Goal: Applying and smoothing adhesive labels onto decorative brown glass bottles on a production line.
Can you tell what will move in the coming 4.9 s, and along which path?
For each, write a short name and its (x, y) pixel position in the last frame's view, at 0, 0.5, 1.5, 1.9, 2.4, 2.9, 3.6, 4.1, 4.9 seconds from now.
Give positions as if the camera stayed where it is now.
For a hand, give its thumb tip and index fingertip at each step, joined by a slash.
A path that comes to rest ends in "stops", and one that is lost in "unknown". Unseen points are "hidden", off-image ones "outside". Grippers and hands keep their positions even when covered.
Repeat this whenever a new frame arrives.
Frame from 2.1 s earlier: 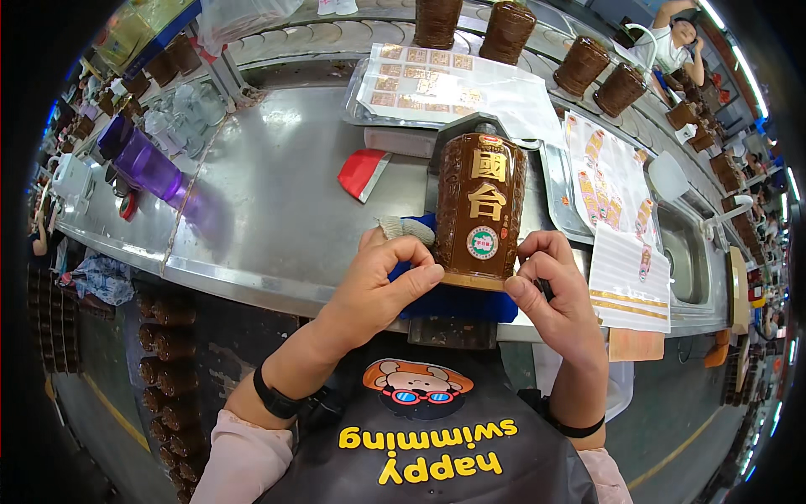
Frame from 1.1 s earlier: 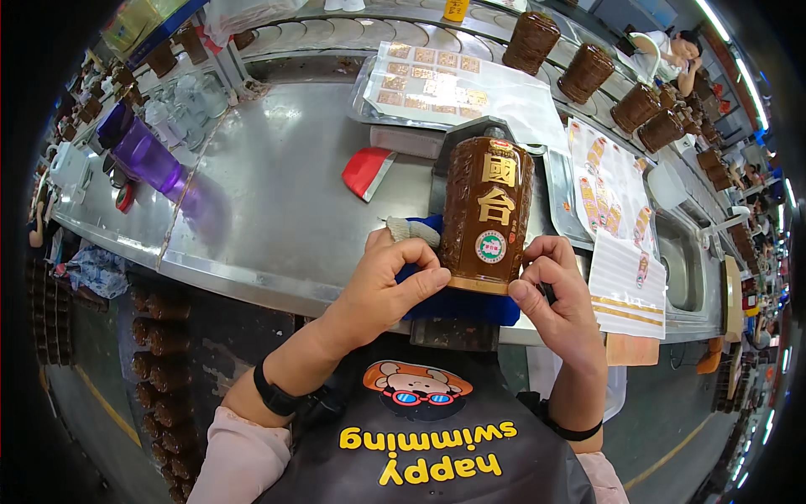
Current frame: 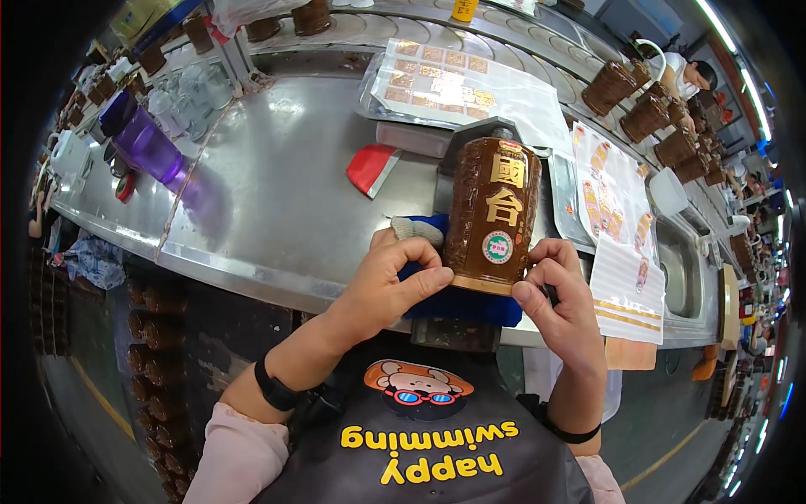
dark green scraper: (549, 294) (550, 292) (547, 295) (547, 293) (548, 292) (547, 293) (548, 293) (537, 315) (535, 315)
left hand: (446, 277)/(433, 276) (441, 278)/(434, 273) (459, 290)/(436, 254) (455, 280)/(437, 277) (448, 273)/(435, 272) (447, 273)/(436, 271) (447, 273)/(437, 276) (414, 275)/(410, 265) (452, 286)/(439, 254)

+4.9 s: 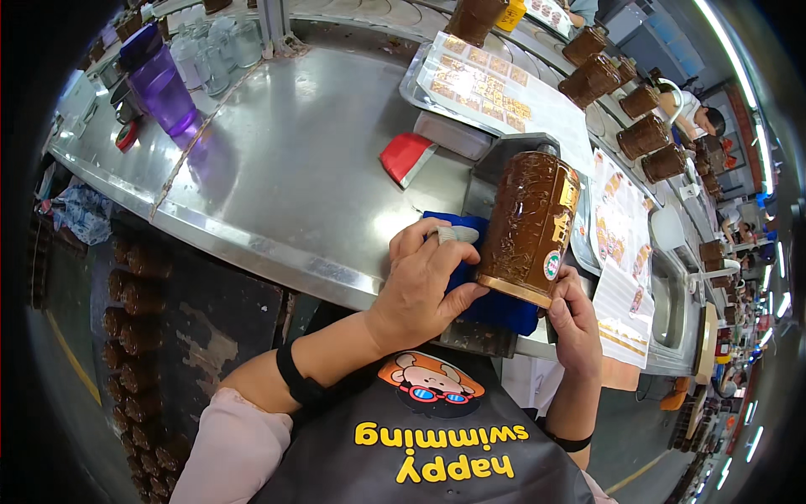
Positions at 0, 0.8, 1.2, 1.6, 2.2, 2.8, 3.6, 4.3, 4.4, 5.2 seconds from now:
dark green scraper: (552, 328) hidden hidden (551, 329) (552, 328) (567, 309) (574, 306) (561, 302) (563, 304) (577, 312)
left hand: (478, 289)/(470, 255) (482, 282)/(467, 273) (474, 280)/(466, 276) (449, 273)/(454, 259) (453, 311)/(478, 292) (478, 317)/(491, 328) (484, 307)/(491, 322) (479, 304)/(487, 317) stops

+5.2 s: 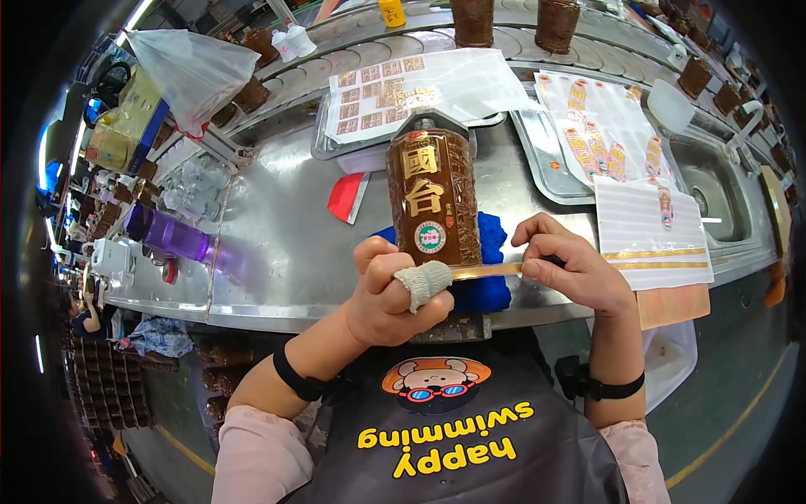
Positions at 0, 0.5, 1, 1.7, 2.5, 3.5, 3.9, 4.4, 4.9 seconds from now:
dark green scraper: (552, 261) (553, 262) (550, 259) (547, 257) (541, 257) (532, 259) (529, 257) stops
left hand: (435, 296)/(438, 307) (436, 297)/(443, 307) (441, 297)/(450, 305) (442, 299)/(450, 304) (438, 298)/(451, 306) (443, 298)/(457, 308) (436, 302)/(449, 310) (439, 298)/(455, 306) (440, 306)/(457, 304)
right hand: (525, 270)/(533, 276) (527, 272)/(533, 277) (523, 268)/(526, 272) (519, 267)/(525, 273) (512, 267)/(514, 266) (502, 267)/(513, 274) (498, 267)/(502, 269) stops

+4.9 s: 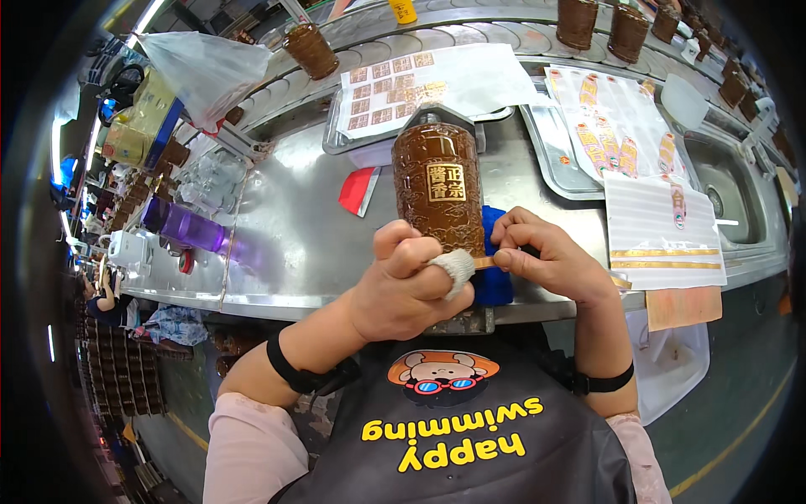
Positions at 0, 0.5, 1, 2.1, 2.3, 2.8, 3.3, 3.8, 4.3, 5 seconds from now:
long gold label strip: (481, 263) (482, 262) (480, 263) (470, 266) (472, 266) (474, 265) (469, 265) (470, 265) (435, 266) (450, 263)
dark green scraper: (529, 251) (527, 251) (527, 252) (509, 267) (509, 268) (508, 267) (509, 268) (507, 269) (506, 270) (537, 257)
left hand: (444, 298)/(459, 297) (451, 294)/(464, 300) (446, 291)/(457, 297) (437, 281)/(458, 263) (438, 284)/(461, 264) (443, 296)/(464, 265) (438, 297)/(457, 276) (441, 301)/(467, 293) (453, 299)/(466, 300) (452, 297)/(478, 293)
right hand: (498, 260)/(504, 261) (496, 261)/(501, 259) (495, 261)/(502, 260) (478, 280)/(499, 266) (479, 280)/(498, 267) (479, 280)/(500, 266) (479, 280)/(500, 267) (477, 279)/(499, 267) (477, 279)/(497, 267) (516, 259)/(518, 228)

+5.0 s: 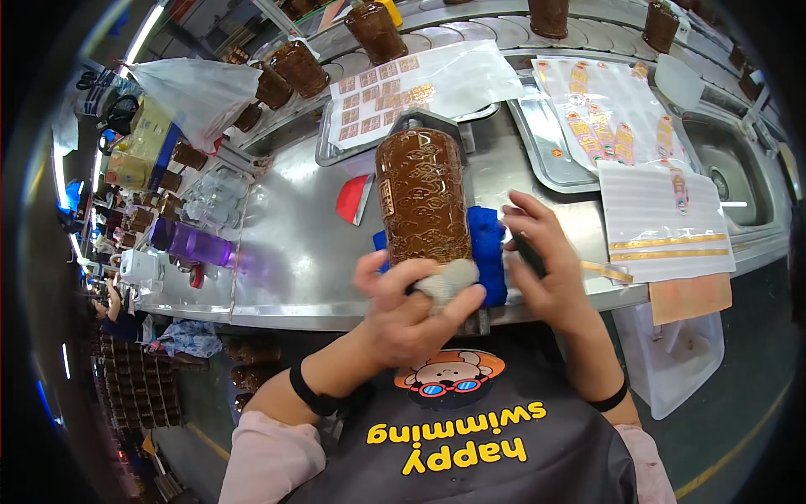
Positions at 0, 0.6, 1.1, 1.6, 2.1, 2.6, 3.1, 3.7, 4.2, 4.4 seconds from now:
long gold label strip: (441, 266) (442, 269) (433, 270) (433, 269) (445, 265) (429, 271) (429, 270) (430, 271) (436, 270) (425, 270)
dark green scraper: (529, 255) (480, 261) (483, 264) (486, 264) (495, 265) (488, 271) (490, 270) (505, 272) (523, 250) (497, 263)
left hand: (446, 299)/(470, 295) (438, 268)/(433, 219) (433, 267)/(416, 223) (435, 270)/(408, 223) (437, 259)/(422, 215) (428, 272)/(400, 233) (435, 268)/(402, 222) (433, 292)/(426, 221) (432, 255)/(445, 204) (425, 239)/(433, 187)
right hand: (509, 257)/(507, 226) (471, 247)/(479, 227) (473, 252)/(480, 235) (476, 252)/(480, 236) (481, 251)/(487, 238) (481, 257)/(486, 243) (479, 260)/(485, 244) (495, 261)/(501, 247) (516, 237)/(517, 218) (488, 254)/(488, 234)

